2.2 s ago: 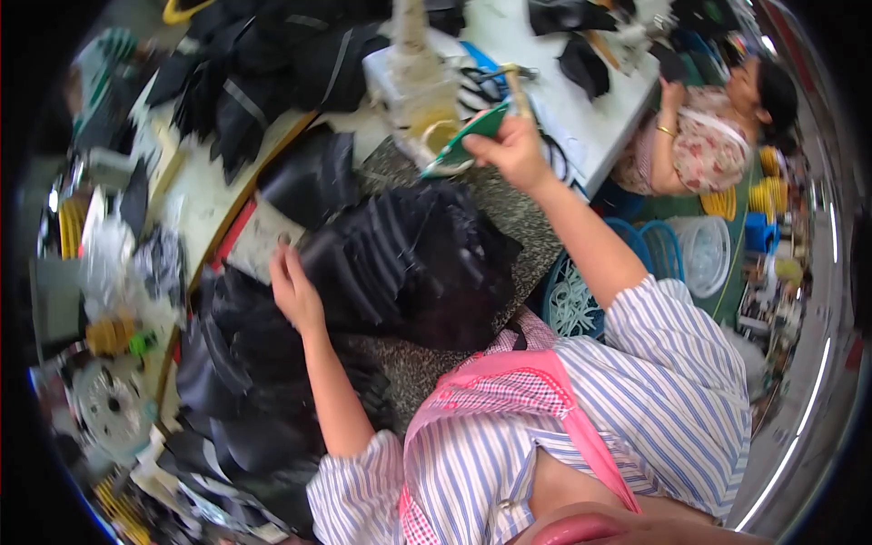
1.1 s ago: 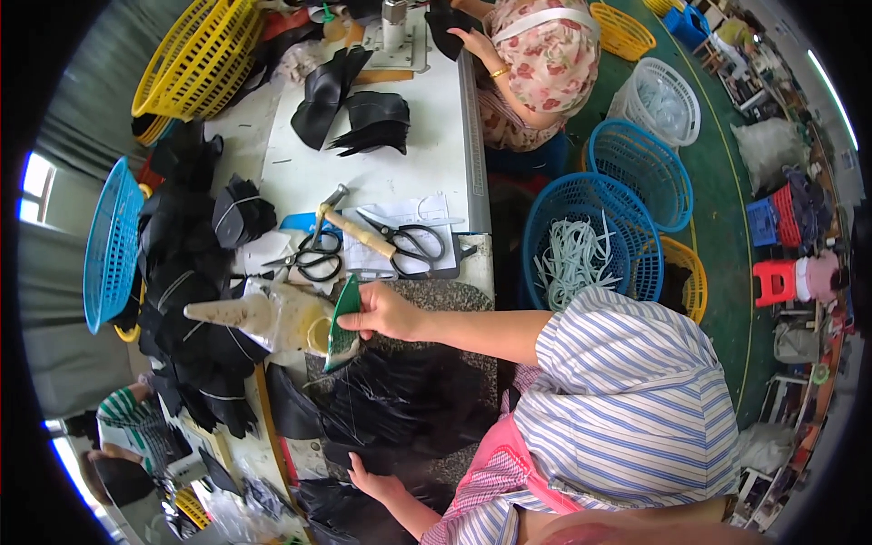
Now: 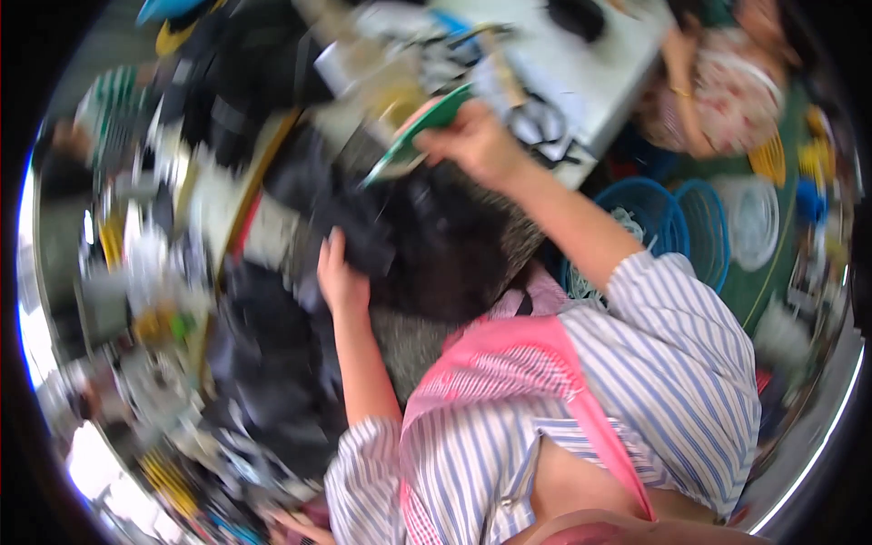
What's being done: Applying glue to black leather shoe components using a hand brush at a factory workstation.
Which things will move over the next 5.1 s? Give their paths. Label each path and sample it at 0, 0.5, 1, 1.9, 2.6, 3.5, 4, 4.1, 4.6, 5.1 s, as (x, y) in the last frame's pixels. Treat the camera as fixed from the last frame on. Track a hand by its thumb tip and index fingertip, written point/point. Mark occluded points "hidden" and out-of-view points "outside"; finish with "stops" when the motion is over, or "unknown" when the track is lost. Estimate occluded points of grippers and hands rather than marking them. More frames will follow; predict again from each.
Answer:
green glue brush: (416, 134) (375, 217) (344, 203) (311, 147) (344, 191) (429, 102) (444, 95) (460, 93) (334, 189) (369, 214)
black leather shoe piece: (347, 225) (333, 253) (333, 241) (331, 241) (322, 253) (263, 192) stops
left hand: (339, 232)/(345, 220) (342, 219)/(352, 209) (341, 208)/(351, 195) (347, 211)/(358, 199) (324, 225)/(331, 213) (340, 264)/(326, 254) (323, 263)/(323, 245) (324, 257)/(324, 239) (339, 232)/(343, 219) (341, 228)/(347, 214)
right hand: (421, 141)/(409, 134) (382, 220)/(369, 221) (351, 207)/(338, 209) (322, 157)/(309, 159) (356, 213)/(347, 205) (429, 103)/(432, 101) (441, 99)/(442, 96) (460, 95)/(463, 94) (334, 190)/(332, 189) (375, 219)/(367, 215)

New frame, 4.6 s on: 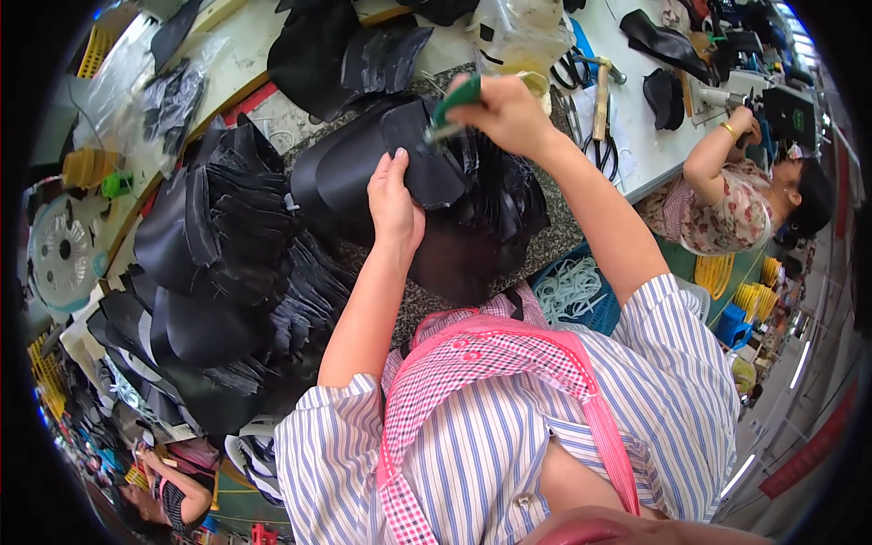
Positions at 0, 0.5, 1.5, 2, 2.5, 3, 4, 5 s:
green glue brush: (455, 106) (481, 153) (427, 89) (562, 92) (543, 97) (579, 102) (477, 159) (465, 45)
black leather shoe piece: (379, 161) (383, 161) (373, 158) (271, 54) (297, 66) stops
black leather shoe piece: hidden hidden hidden (351, 167) (356, 154) (381, 165) (381, 160) (386, 157)
left hand: (403, 151)/(412, 140) (407, 149)/(420, 138) (402, 152)/(414, 142) (264, 41)/(258, 50) (385, 185)/(367, 169) (361, 159)/(368, 148) (402, 134)/(418, 128) (416, 133)/(432, 129)
right hand: (455, 107)/(451, 104) (484, 162)/(479, 153) (439, 108)/(429, 105) (564, 89)/(563, 92) (544, 99)/(547, 92) (590, 98)/(584, 102) (481, 166)/(484, 161) (466, 62)/(459, 50)

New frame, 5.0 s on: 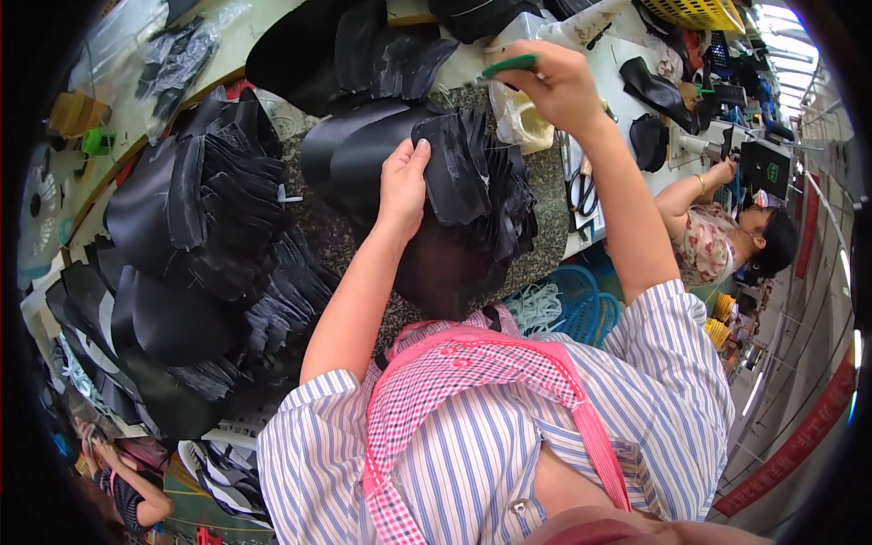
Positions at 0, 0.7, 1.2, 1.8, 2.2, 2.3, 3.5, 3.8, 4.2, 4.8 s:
green glue brush: (504, 68) (502, 115) (590, 186) (624, 199) (603, 176) (584, 183) (578, 157) (538, 118) (580, 137) (583, 158)
black leather shoe piece: (398, 161) (402, 161) (329, 120) (314, 47) (304, 46) stops
black leather shoe piece: hidden hidden hidden (366, 153) (366, 153) (368, 151) (370, 234) (344, 223) (365, 199) (395, 190)
left hand: (427, 142)/(442, 141) (431, 142)/(445, 147) (300, 88)/(310, 83) (319, 54)/(307, 39) (343, 112)/(342, 109) (370, 135)/(366, 126) (418, 257)/(333, 219) (378, 229)/(335, 203) (384, 208)/(334, 176) (419, 194)/(370, 153)
right hand: (501, 83)/(499, 71) (504, 122)/(500, 113) (598, 195)/(586, 186) (647, 197)/(627, 201) (624, 171)/(608, 165) (603, 172)/(586, 169) (594, 159)/(587, 153) (539, 117)/(546, 118) (566, 138)/(568, 138) (594, 154)/(591, 159)

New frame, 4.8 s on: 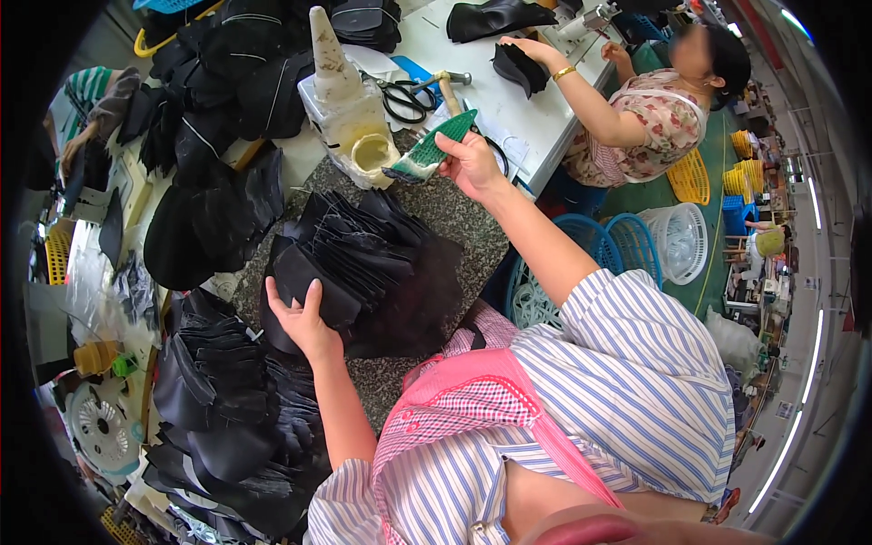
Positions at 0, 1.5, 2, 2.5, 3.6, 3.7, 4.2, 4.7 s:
green glue brush: (433, 147) (365, 207) (351, 180) (336, 172) (413, 131) (410, 138) (367, 175) (383, 155)
black leather shoe piece: (300, 293) (296, 269) (297, 266) (301, 262) (149, 265) (150, 254) (176, 259) (176, 259)
black leather shoe piece: hidden hidden hidden hidden (269, 307) (269, 307) (271, 311) (290, 297)
left hand: (317, 284)/(274, 276) (309, 244)/(287, 238) (317, 240)/(294, 233) (332, 242)/(302, 233) (148, 269)/(116, 255) (173, 248)/(144, 230) (309, 292)/(286, 288) (324, 285)/(304, 279)
right hand: (440, 136)/(441, 142) (366, 213)/(360, 206) (350, 192)/(341, 188) (338, 183)/(323, 182) (412, 133)/(411, 129) (411, 138)/(409, 134) (372, 175)/(366, 172) (388, 148)/(398, 143)

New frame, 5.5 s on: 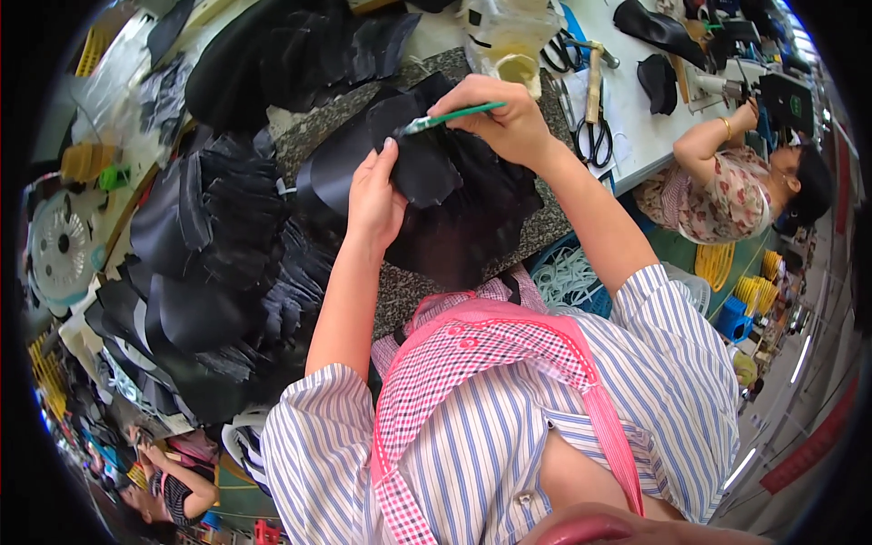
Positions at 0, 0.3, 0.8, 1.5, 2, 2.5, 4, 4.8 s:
green glue brush: (450, 117) (457, 112) (502, 139) (422, 96) (532, 60) (558, 87) (500, 105) (536, 93)
black leather shoe piece: (375, 157) (363, 160) (358, 158) (361, 155) (155, 110) (230, 88) stops
black leather shoe piece: hidden hidden hidden hidden (346, 168) (346, 168) (375, 141) (382, 134)
left hand: (389, 143)/(409, 136) (376, 142)/(395, 136) (377, 137)/(395, 130) (388, 132)/(409, 134) (150, 102)/(148, 88) (291, 115)/(273, 109) (390, 120)/(399, 104) (387, 117)/(394, 104)
right hand: (461, 123)/(451, 118) (460, 136)/(455, 132) (493, 149)/(489, 143) (439, 81)/(428, 74) (532, 62)/(531, 55) (561, 89)/(553, 78) (490, 121)/(489, 111) (530, 93)/(525, 94)

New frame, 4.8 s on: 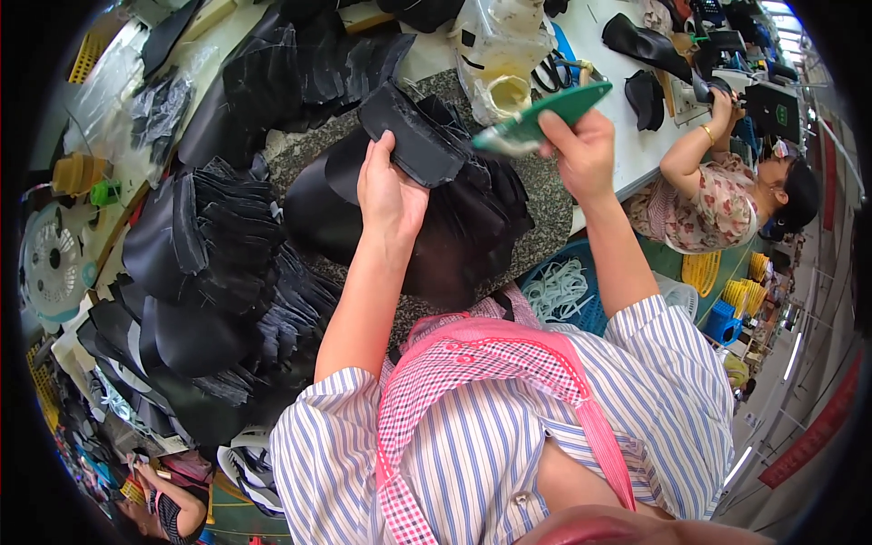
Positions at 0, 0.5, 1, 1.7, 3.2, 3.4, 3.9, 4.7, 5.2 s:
green glue brush: (542, 119) (474, 71) (469, 129) (558, 100) (510, 105) stops
black leather shoe piece: (384, 153) (401, 151) (398, 157) (175, 118) hidden hidden hidden (221, 120) (221, 120)
black leather shoe piece: hidden hidden hidden (338, 202) (340, 205) (331, 216) (322, 220) (341, 220) (364, 194)
left hand: (390, 136)/(397, 122) (425, 137)/(435, 122) (424, 142)/(434, 129) (197, 98)/(177, 85) (312, 199)/(307, 189) (312, 215)/(309, 209) (303, 217)/(308, 222) (328, 211)/(327, 195) (376, 182)/(376, 163)
right hand: (536, 118)/(530, 118) (484, 84)/(477, 76) (476, 119)/(468, 111) (562, 103)/(559, 99) (782, 336)/(776, 286) (619, 165)/(619, 163) (577, 133)/(574, 129) (545, 166)/(542, 159) (528, 123)/(561, 85)

